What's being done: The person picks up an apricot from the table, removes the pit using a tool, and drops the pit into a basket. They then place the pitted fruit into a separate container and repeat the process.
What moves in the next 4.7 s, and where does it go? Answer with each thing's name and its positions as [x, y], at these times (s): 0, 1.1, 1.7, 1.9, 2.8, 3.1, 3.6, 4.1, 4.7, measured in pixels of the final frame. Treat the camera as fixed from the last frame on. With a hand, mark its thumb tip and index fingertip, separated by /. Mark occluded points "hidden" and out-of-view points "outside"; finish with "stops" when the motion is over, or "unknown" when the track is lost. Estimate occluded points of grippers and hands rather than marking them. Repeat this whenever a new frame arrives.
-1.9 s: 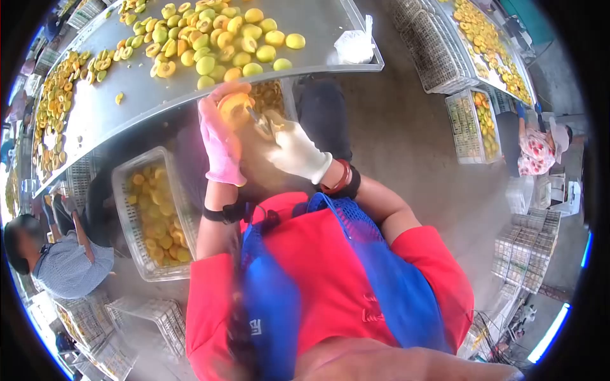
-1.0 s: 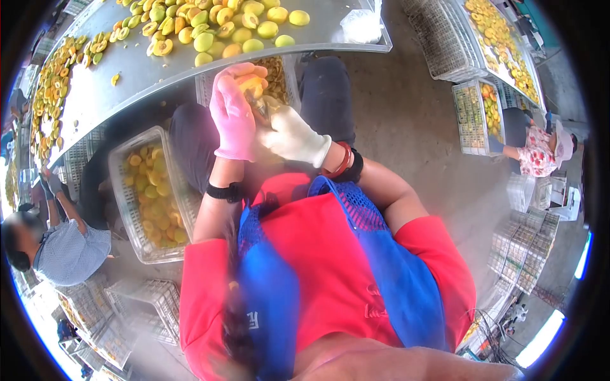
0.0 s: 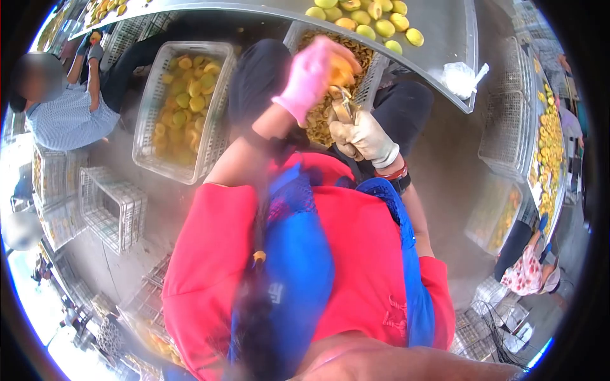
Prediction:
metal pitting tool: [344, 105] [361, 94] [369, 93] [371, 81] [372, 87] [375, 91] [373, 97] [356, 92] [346, 92]
orange apricot half: [346, 24] hidden [345, 13] [353, 26] [377, 59] [378, 65] [373, 74] [300, 51] hidden
left hand: [331, 45]/[342, 55] [357, 31]/[345, 19] [349, 8]/[348, 4] [339, 8]/[358, 16] [376, 61]/[380, 44] [378, 66]/[379, 47] [371, 70]/[381, 62] [283, 27]/[301, 30] [325, 2]/outside
right hand: [331, 127]/[334, 125] [352, 102]/[355, 105] [359, 99]/[362, 102] [360, 92]/[362, 92] [359, 94]/[367, 85] [359, 94]/[362, 84] [361, 116]/[359, 115] [346, 116]/[349, 114] [340, 104]/[342, 99]

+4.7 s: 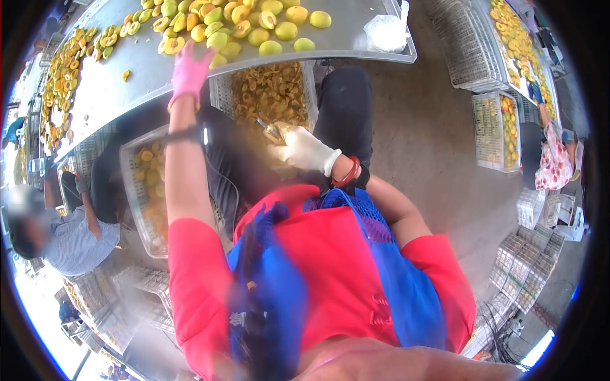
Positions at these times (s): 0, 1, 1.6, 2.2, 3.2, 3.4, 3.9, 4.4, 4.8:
metal pitting tool: [271, 131] [272, 109] [279, 128] [274, 131] [268, 135] [269, 133] [275, 125] [277, 112] [264, 116]
yellow apricot half: hidden [253, 97] [265, 110] [264, 117] hidden hidden hidden hidden hidden
yellow-green apricot half: [231, 50] [231, 50] [231, 50] [231, 50] [231, 50] [231, 50] [243, 48] [239, 54] [246, 131]
left hand: [212, 52]/[189, 42] [233, 80]/[262, 77] [248, 86]/[270, 95] [238, 88]/[275, 99] [145, 149]/[149, 156] [140, 189]/[137, 201] [251, 49]/[236, 36] [217, 48]/[235, 37] [218, 96]/[247, 77]
right hand: [270, 148]/[272, 139] [274, 127]/[280, 107] [278, 150]/[276, 137] [272, 146]/[269, 125] [268, 153]/[269, 138] [270, 151]/[272, 135] [275, 144]/[278, 136] [274, 130]/[277, 116] [263, 135]/[272, 118]

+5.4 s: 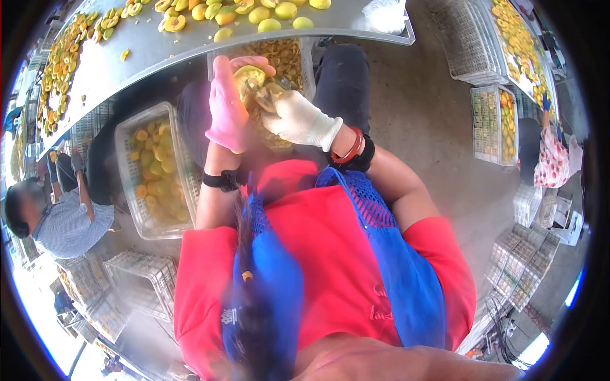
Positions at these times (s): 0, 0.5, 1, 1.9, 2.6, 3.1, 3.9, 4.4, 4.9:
metal pitting tool: [264, 97] [260, 94] [258, 103] [261, 116] [250, 128] [241, 86] [266, 82] [273, 78] [256, 75]
yellow-green apricot half: [249, 82] [250, 76] [245, 82] [241, 102] [223, 100] [211, 112] hidden hidden hidden
left hand: [220, 59]/[260, 60] [224, 58]/[253, 59] [222, 63]/[252, 63] [248, 84]/[261, 84] [205, 72]/[244, 76] [192, 88]/[224, 87] [195, 34]/[180, 30] [227, 21]/[218, 14] [201, 36]/[214, 31]
right hand: [262, 116]/[258, 99] [253, 113]/[245, 107] [252, 118]/[251, 115] [255, 142]/[260, 133] [255, 146]/[259, 143] [237, 108]/[237, 91] [267, 92]/[268, 81] [276, 90]/[277, 80] [252, 91]/[255, 78]

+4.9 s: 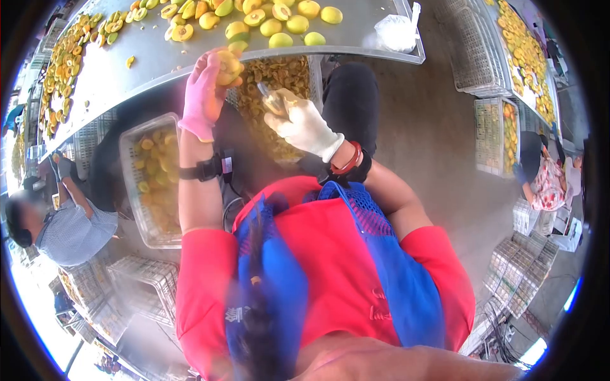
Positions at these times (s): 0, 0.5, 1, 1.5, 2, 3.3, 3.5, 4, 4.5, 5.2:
metal pitting tool: [271, 99] [277, 106] [282, 112] [279, 125] [278, 134] [269, 101] [272, 95] [288, 52] [280, 36] [276, 39]
yellow apricot half: [226, 68] [252, 95] [263, 104] [271, 101] [273, 111] hidden hidden hidden hidden hidden
left hand: [214, 56]/[226, 49] [249, 88]/[253, 71] [246, 91]/[263, 79] [259, 101]/[263, 84] [254, 101]/[271, 92] [137, 149]/[136, 152] [145, 154]/[138, 158] [188, 92]/[184, 95] [191, 93]/[187, 97] [177, 96]/[173, 99]
right hand: [267, 116]/[270, 103] [270, 125]/[277, 112] [274, 131]/[275, 120] [274, 147]/[268, 131] [275, 156]/[279, 157] [271, 117]/[266, 96] [272, 109]/[275, 98] [278, 62]/[282, 51] [276, 41]/[278, 29] [267, 48]/[268, 36]

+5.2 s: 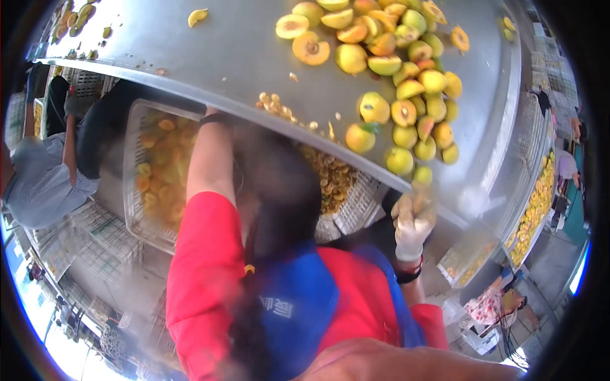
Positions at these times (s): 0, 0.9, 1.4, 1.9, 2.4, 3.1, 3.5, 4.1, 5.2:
metal pitting tool: [417, 202] [393, 277] [469, 309] [506, 366] [502, 253] [487, 239] [473, 224] [453, 227] [464, 177]
left hand: [232, 90]/[224, 87] [184, 224]/[164, 211] [207, 172]/[190, 143] unknown
right hand: [402, 200]/[412, 185] [380, 283]/[392, 273] [462, 308]/[464, 307] [505, 365]/[513, 357] [493, 256]/[502, 244] [479, 244]/[480, 236] [465, 231]/[472, 214] [446, 232]/[452, 216] [457, 187]/[462, 177]

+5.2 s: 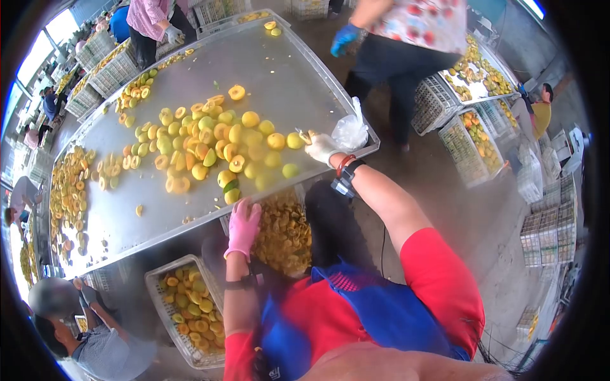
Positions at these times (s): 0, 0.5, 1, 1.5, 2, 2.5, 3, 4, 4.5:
metal pitting tool: [305, 137] [311, 162] [320, 162] [320, 166] [323, 168] [323, 157] [344, 162] [287, 136] [255, 163]
yellow apricot half: hidden hidden hidden hidden hidden hidden hidden [247, 154] [224, 200]
left hand: [257, 207]/[248, 199] [231, 185]/[226, 174] [237, 155]/[232, 149] [231, 195]/[221, 191] [227, 192]/[222, 196] [231, 199]/[224, 195] [253, 236]/[248, 225] [256, 155]/[241, 151] [213, 192]/[220, 185]
right hand: [308, 147]/[308, 139] [315, 161]/[313, 160] [326, 156]/[326, 157] [327, 159]/[328, 162] [332, 161]/[331, 162] [326, 160]/[323, 154] [345, 166]/[343, 161] [288, 139]/[288, 130] [257, 172]/[253, 155]

